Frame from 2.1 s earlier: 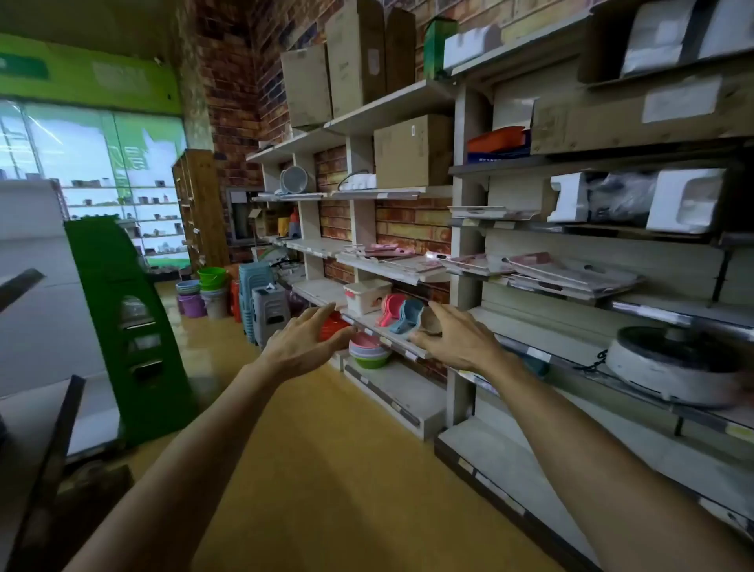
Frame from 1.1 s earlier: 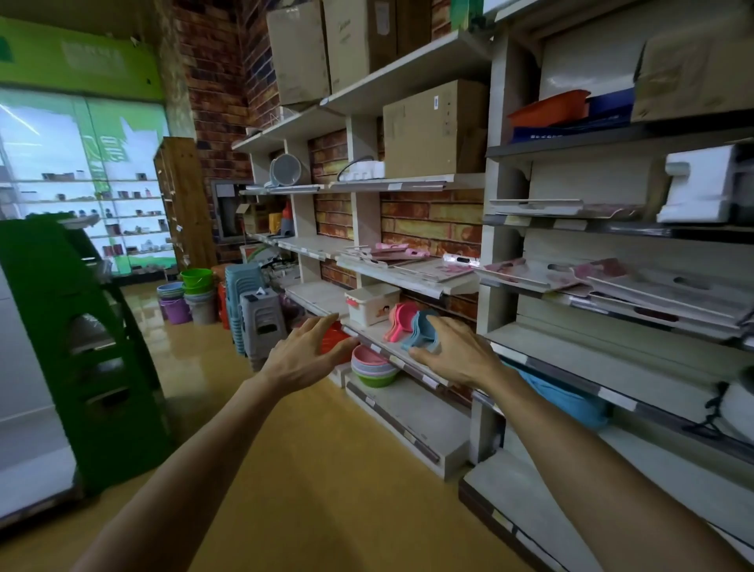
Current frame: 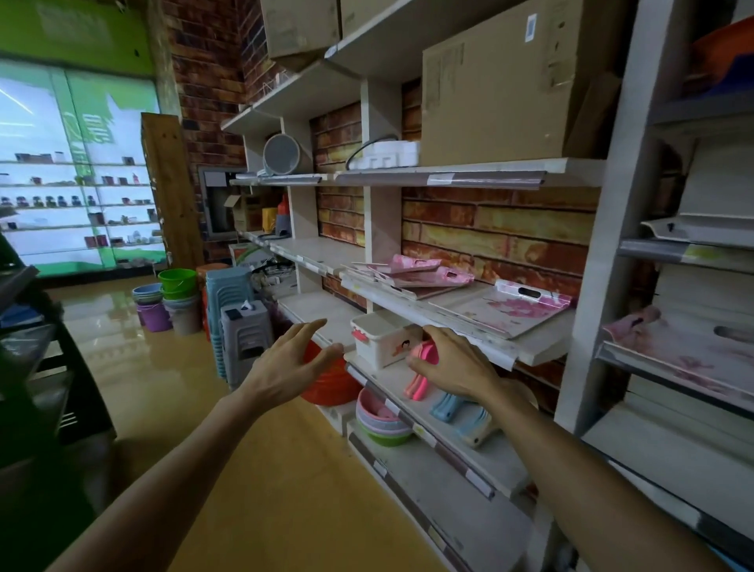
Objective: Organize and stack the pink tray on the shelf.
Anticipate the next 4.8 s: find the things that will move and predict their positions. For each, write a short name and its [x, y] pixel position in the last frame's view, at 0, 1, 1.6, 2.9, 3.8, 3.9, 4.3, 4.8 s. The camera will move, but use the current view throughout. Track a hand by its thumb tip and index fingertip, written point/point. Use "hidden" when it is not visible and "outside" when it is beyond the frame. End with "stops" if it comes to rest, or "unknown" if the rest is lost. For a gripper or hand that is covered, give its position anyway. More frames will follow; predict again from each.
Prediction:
small pink peony tray: [401, 268] [401, 268] [400, 273] [406, 250] [381, 263] [380, 263] [379, 267] [376, 262]
left hand: [342, 343]/[326, 315] [330, 266]/[331, 259] [353, 249]/[357, 244] [369, 240]/[373, 242] [356, 250]/[360, 251] [355, 249]/[360, 254] [358, 261]/[360, 263] [367, 253]/[371, 252]
right hand: [408, 358]/[423, 334] [374, 267]/[388, 262] [401, 249]/[411, 252] [403, 242]/[406, 248] [386, 266]/[386, 262] [387, 266]/[386, 259] [388, 268]/[387, 266] [394, 250]/[395, 255]

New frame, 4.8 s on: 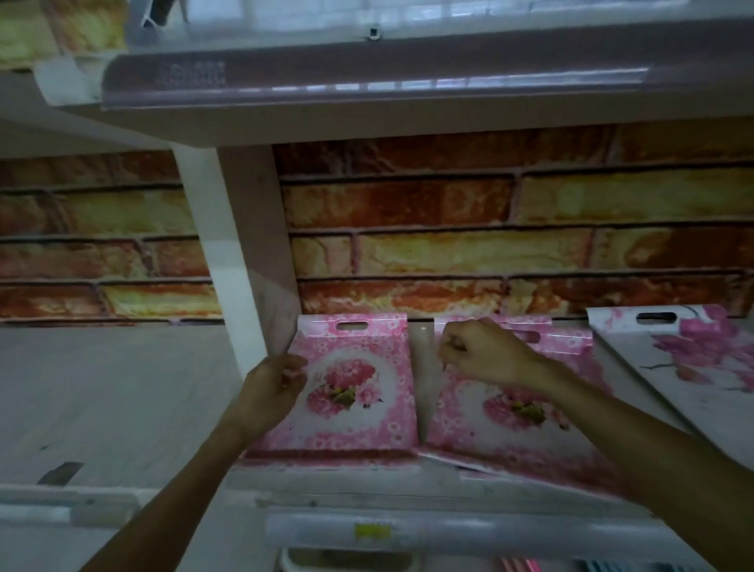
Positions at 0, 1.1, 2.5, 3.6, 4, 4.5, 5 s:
small pink peony tray: [524, 408] [520, 387] [338, 381] [365, 386] stops
small pink peony tray: [512, 322] [512, 322] [512, 322] [512, 322] [519, 395] [529, 378] [491, 334]
left hand: [302, 374]/[304, 363] [452, 343]/[453, 360] [273, 372]/[268, 372] [388, 355]/[392, 361] [455, 362]/[445, 373] [462, 329]/[472, 338] [420, 285]/[423, 290]
right hand: [442, 346]/[457, 361] [608, 353]/[610, 372] [398, 378]/[408, 402] [534, 390]/[543, 408] [570, 396]/[584, 412] [592, 383]/[596, 399] [570, 355]/[567, 355]

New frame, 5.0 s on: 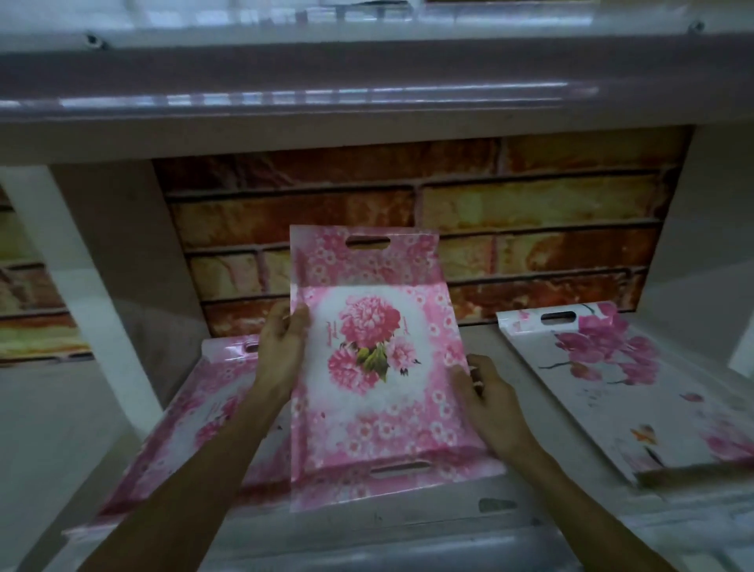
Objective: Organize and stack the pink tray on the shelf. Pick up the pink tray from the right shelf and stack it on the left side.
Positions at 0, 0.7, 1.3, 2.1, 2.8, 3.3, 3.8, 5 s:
small pink peony tray: [371, 354] [245, 366] [242, 401] [245, 414] [251, 384] stops
left hand: [305, 306]/[311, 310] [165, 399]/[164, 391] [151, 429]/[163, 419] [146, 429]/[149, 417] [389, 382]/[406, 377] outside outside outside
right hand: [455, 367]/[456, 366] [320, 361]/[319, 382] [306, 390]/[305, 409] [296, 395]/[302, 408] [618, 316]/[599, 349] outside outside outside

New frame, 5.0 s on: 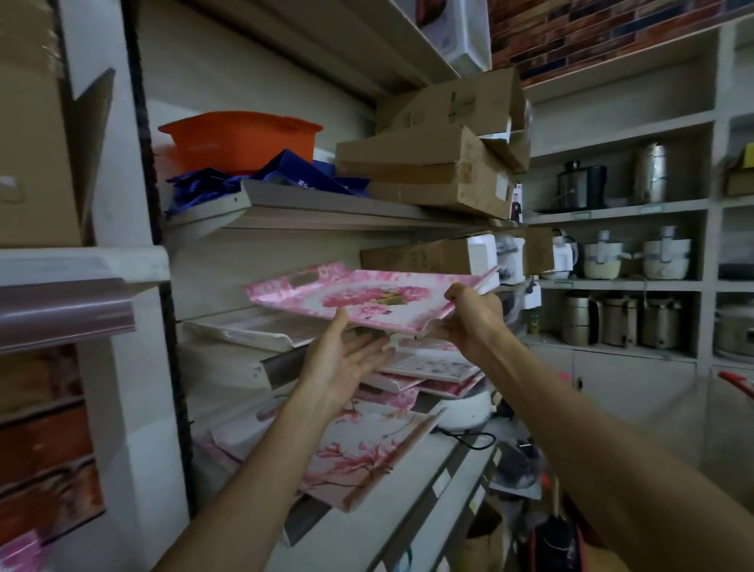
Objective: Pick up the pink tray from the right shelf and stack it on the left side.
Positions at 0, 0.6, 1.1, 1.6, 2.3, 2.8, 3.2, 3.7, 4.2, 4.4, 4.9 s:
large pink peony tray: [375, 297] [418, 338] [481, 395] [462, 450] outside outside outside outside outside outside outside
left hand: [354, 308]/[366, 317] [389, 360]/[386, 348] [432, 411]/[437, 398] [426, 505]/[420, 473] outside unknown
right hand: [445, 300]/[443, 299] [571, 300]/[573, 329] [610, 322]/[597, 355] [597, 380]/[586, 416] [337, 500]/[334, 557] [98, 564]/[103, 560] outside outside outside outside [128, 534]/[115, 532]

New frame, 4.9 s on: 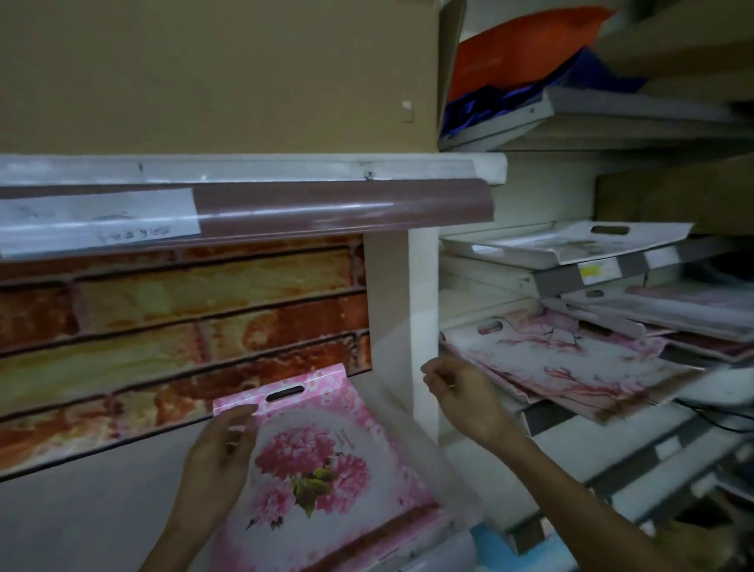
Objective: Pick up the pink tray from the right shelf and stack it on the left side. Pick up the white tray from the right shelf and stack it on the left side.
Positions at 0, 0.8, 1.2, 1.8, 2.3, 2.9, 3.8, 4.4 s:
white plaid floral tray: [571, 243] [552, 247] [547, 247] [551, 229] [581, 249] [673, 314] [540, 393] [423, 435]
left hand: [255, 427]/[263, 415] [548, 249]/[556, 236] [564, 244]/[574, 248] [660, 195]/[670, 203] [733, 276]/outside [721, 295]/[744, 291] [528, 377]/[527, 373] [370, 439]/[371, 430]
right hand: [433, 378]/[424, 374] [612, 319]/[602, 321] [662, 288]/[664, 296] [678, 210]/[658, 222] [737, 257]/[717, 238] outside [711, 359]/[687, 358] [539, 369]/[522, 362]

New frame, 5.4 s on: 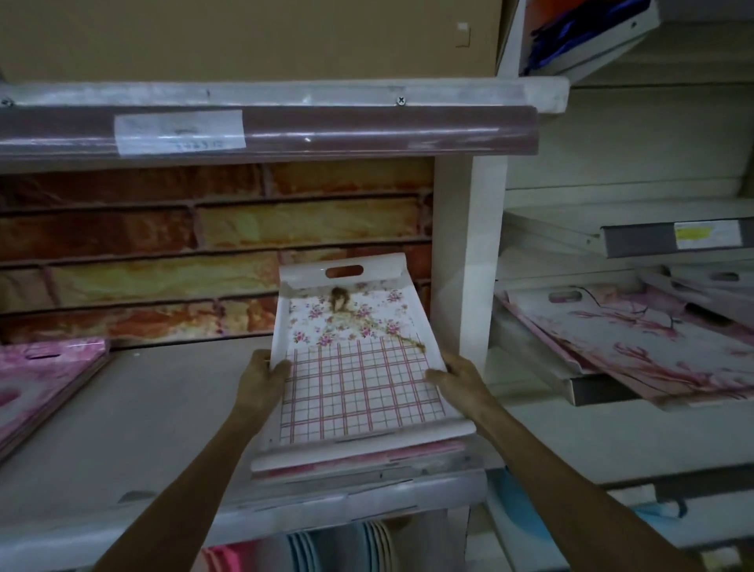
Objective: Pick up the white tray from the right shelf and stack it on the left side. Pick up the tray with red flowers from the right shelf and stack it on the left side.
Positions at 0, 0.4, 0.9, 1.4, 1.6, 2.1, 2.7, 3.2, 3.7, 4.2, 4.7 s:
white plaid floral tray: [351, 363] [353, 380] [349, 394] [353, 386] [353, 386] [353, 386] [353, 386] [353, 386] [353, 386] [353, 386] hidden
tray with red magnolia flowers: [636, 340] [636, 340] [636, 340] [636, 340] [636, 340] [593, 343] [598, 353] [578, 418] [512, 481] [409, 477] [347, 355]
left hand: [287, 362]/[277, 360] [289, 379]/[279, 379] [285, 390]/[280, 399] [372, 334]/[378, 330] [440, 333]/[448, 331] [640, 372]/[643, 392] [638, 384]/[642, 384] [629, 439]/[642, 457] outside outside [245, 402]/[274, 436]
right hand: [428, 375]/[418, 354] [428, 389]/[417, 373] [424, 394]/[418, 390] [517, 344]/[513, 344] [576, 339]/[570, 342] outside/[747, 286] outside outside [731, 405]/[693, 421] [572, 387]/[542, 399] [452, 343]/[448, 344]

